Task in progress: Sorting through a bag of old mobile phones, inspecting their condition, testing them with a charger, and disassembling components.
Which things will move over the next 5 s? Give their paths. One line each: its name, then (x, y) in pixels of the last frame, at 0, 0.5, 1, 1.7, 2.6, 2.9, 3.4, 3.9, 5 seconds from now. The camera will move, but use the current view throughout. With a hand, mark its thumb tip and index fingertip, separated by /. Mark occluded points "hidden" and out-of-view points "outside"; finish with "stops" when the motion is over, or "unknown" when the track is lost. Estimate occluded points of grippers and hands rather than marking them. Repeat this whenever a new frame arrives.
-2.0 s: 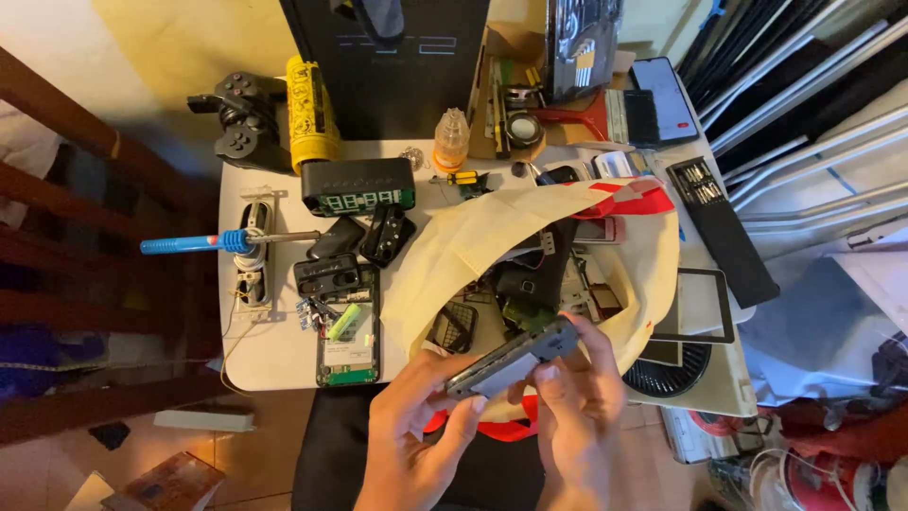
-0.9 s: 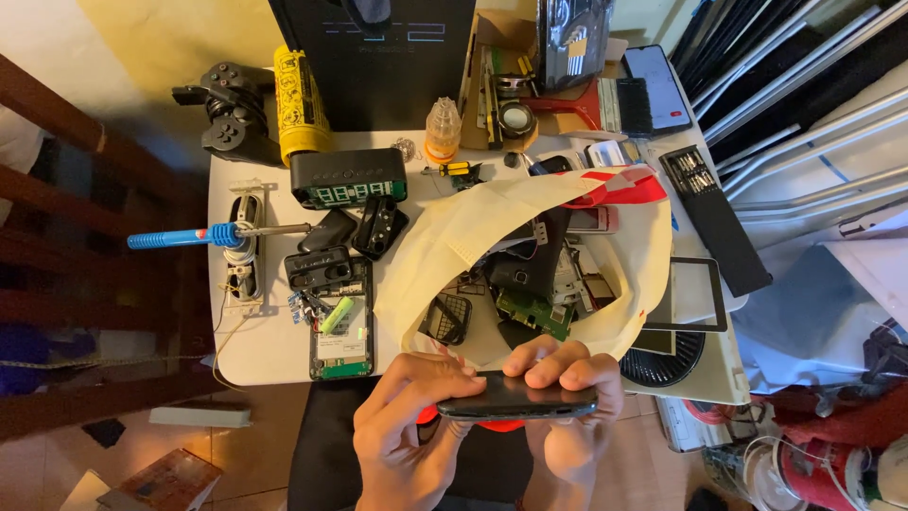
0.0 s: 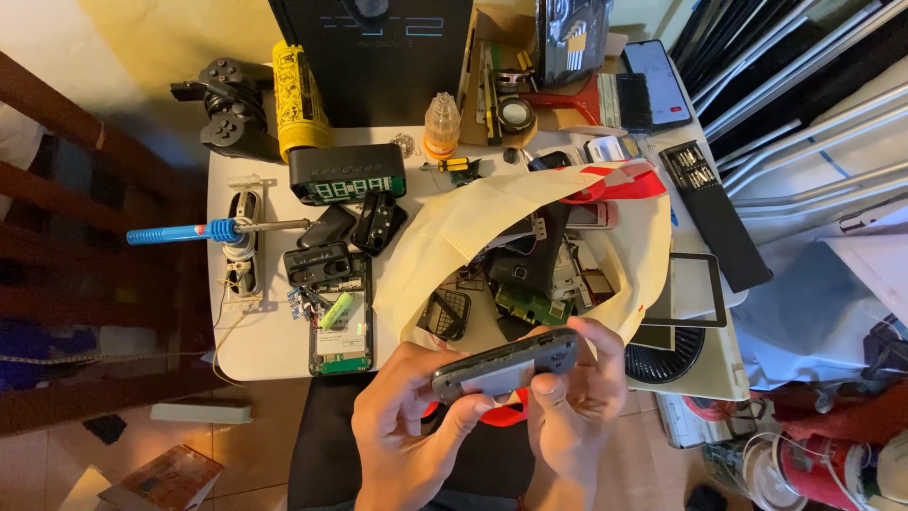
black phone without back cover: (505, 368) (509, 379) (510, 393) (471, 389) (493, 409) (487, 403) (463, 379) (495, 394) (474, 430)
left hand: (480, 399)/(470, 362) (481, 406)/(472, 363) (522, 422)/(507, 390) (503, 392)/(489, 383) (511, 407)/(482, 424) (489, 411)/(483, 408) (454, 378)/(432, 408) (452, 404)/(479, 391) (449, 422)/(475, 406)
right hand: (541, 381)/(574, 324) (581, 370)/(547, 352) (579, 382)/(558, 364) (533, 370)/(516, 381) (537, 416)/(535, 414) (545, 406)/(543, 363) (508, 400)/(490, 381) (524, 410)/(517, 394) (471, 449)/(481, 441)

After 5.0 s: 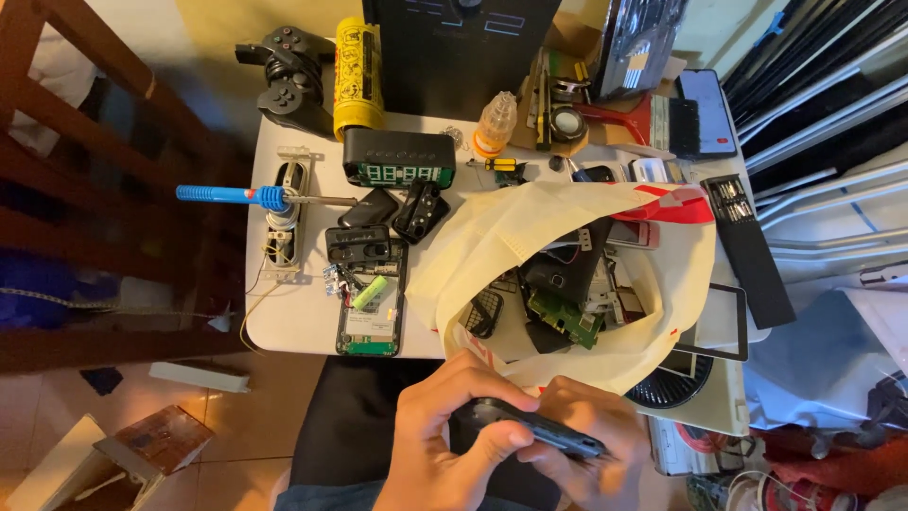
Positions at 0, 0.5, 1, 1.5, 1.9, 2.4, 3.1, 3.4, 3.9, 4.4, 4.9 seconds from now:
black phone without back cover: (533, 427) (536, 424) (528, 408) (545, 384) (549, 374) (532, 371) (508, 359) (496, 358) (472, 358) (453, 357) (440, 365)
left hand: (523, 416)/(534, 404) (540, 421)/(539, 408) (522, 391)/(512, 381) (484, 360)/(488, 371) (511, 364)/(497, 390) (534, 372)/(524, 375) (493, 348)/(498, 343) (433, 339)/(479, 356) (406, 329)/(436, 365) (404, 310)/(418, 348) (394, 309)/(415, 343)
right hand: (527, 446)/(531, 440) (523, 431)/(555, 445) (562, 399)/(546, 398) (590, 366)/(565, 375) (594, 357)/(572, 363) (572, 354)/(556, 366) (568, 356)/(538, 325) (540, 352)/(519, 328) (508, 382)/(516, 352) (472, 367)/(478, 391) (453, 378)/(456, 390)

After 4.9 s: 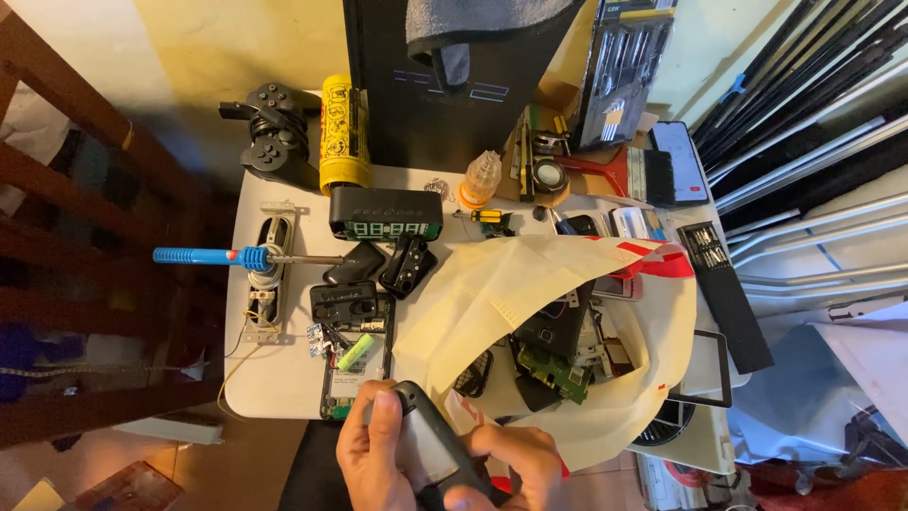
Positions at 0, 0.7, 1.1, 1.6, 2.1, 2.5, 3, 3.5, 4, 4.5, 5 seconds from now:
black phone without back cover: (433, 451) (434, 437) (463, 353) (489, 347) (496, 336) (499, 359) (479, 379) (465, 381) (470, 394) (475, 427) outside
yellow-handled screwdriver: hidden hidden hidden hidden hidden hidden hidden hidden (596, 202) (721, 239) outside
left hand: (383, 386)/(405, 421) (401, 374)/(400, 421) (432, 289)/(455, 318) (464, 284)/(468, 325) (470, 271)/(469, 320) (475, 290)/(485, 328) (451, 305)/(450, 358) (437, 311)/(451, 341) (438, 320)/(454, 354) (441, 358)/(463, 370) (409, 485)/outside
right hand: (449, 482)/(450, 478) (538, 313)/(539, 308) (509, 313)/(531, 282) (581, 230)/(568, 230) (582, 231)/(590, 236) (567, 234)/(570, 233) (562, 232)/(555, 241) (552, 240)/(568, 254) (592, 212)/(593, 224) (783, 233)/(756, 224) outside/(635, 428)

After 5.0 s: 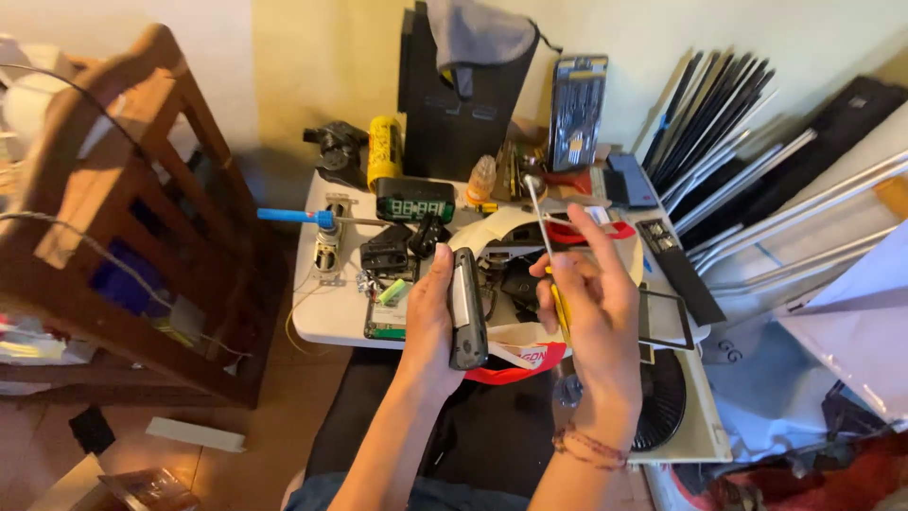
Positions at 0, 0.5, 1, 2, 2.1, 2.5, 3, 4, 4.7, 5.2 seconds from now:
black phone without back cover: (467, 307) (392, 356) (409, 383) (404, 374) (397, 367) (467, 359) (453, 318) (573, 278) (551, 307) (541, 305)
yellow-handled screwdriver: (552, 270) (552, 324) (659, 416) (572, 424) (615, 417) (580, 326) (578, 273) (637, 283) stops
left hand: (449, 243)/(470, 288) (377, 286)/(398, 335) (388, 311)/(423, 333) (372, 313)/(397, 345) (366, 313)/(391, 334) (441, 306)/(470, 321) (425, 267)/(452, 292) (561, 239)/(558, 269) (546, 266)/(535, 281) (533, 262)/(521, 274)
right hand: (563, 262)/(570, 212) (560, 346)/(564, 333) (686, 451)/(694, 407) (599, 443)/(601, 407) (638, 444)/(647, 414) (589, 340)/(597, 327) (584, 284)/(587, 290) (642, 275)/(641, 271) (646, 246)/(644, 250) (718, 214)/(719, 214)

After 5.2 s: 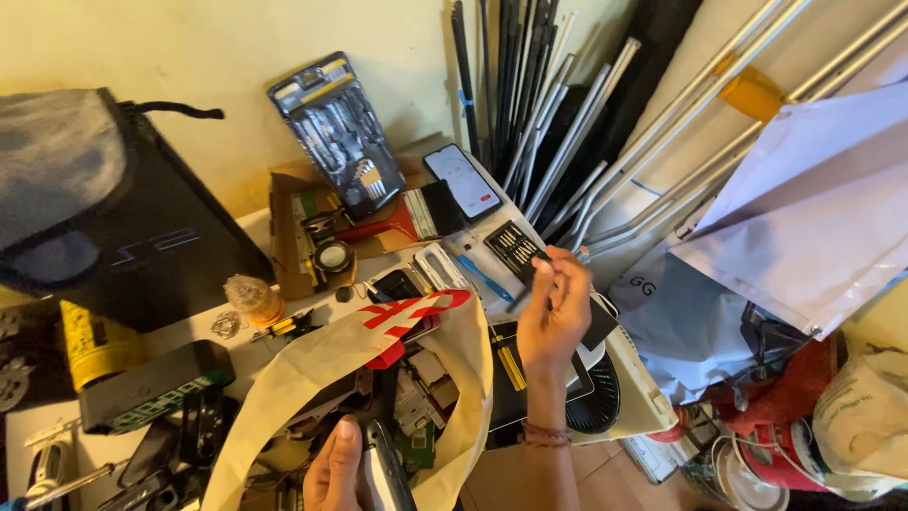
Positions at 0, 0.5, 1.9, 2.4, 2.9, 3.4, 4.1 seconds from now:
black phone without back cover: (383, 471) outside outside outside outside outside outside
small red precision screwdriver: (522, 294) (253, 490) outside outside outside outside outside
left hand: (346, 427)/(351, 420) outside outside outside outside outside outside
right hand: (544, 271)/(546, 265) (267, 505)/(259, 474) outside outside outside outside outside

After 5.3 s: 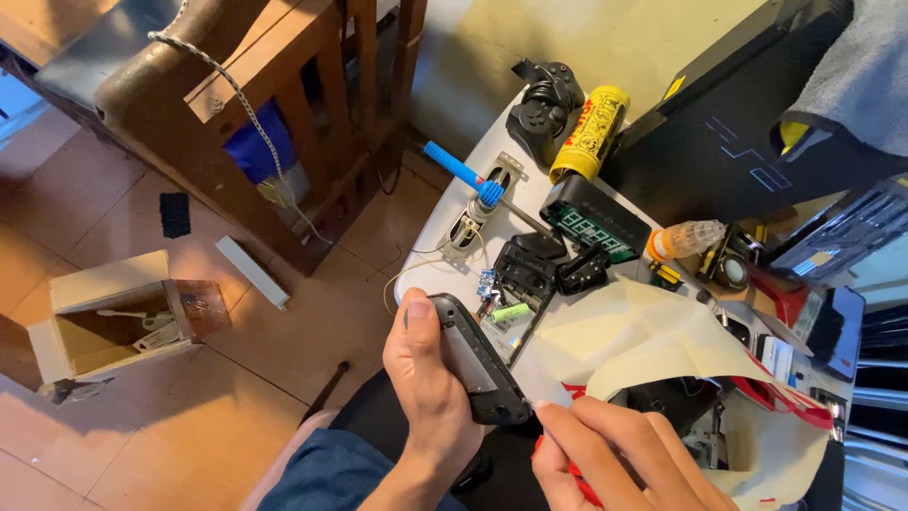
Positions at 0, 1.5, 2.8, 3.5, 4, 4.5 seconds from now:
black phone without back cover: (475, 361) (475, 369) (493, 376) (519, 363) (630, 406) (665, 385)
small red precision screwdriver: (575, 476) (626, 465) (649, 474) (898, 376) (753, 329) hidden
left hand: (418, 300)/(435, 342) (433, 309)/(444, 333) (462, 314)/(476, 324) (515, 298)/(508, 315) (628, 367)/(606, 394) (654, 356)/(645, 363)
right hand: (570, 426)/(540, 405) (597, 423)/(568, 418) (623, 448)/(610, 442) (887, 379)/(904, 352) (763, 338)/(756, 316) (829, 382)/(776, 356)

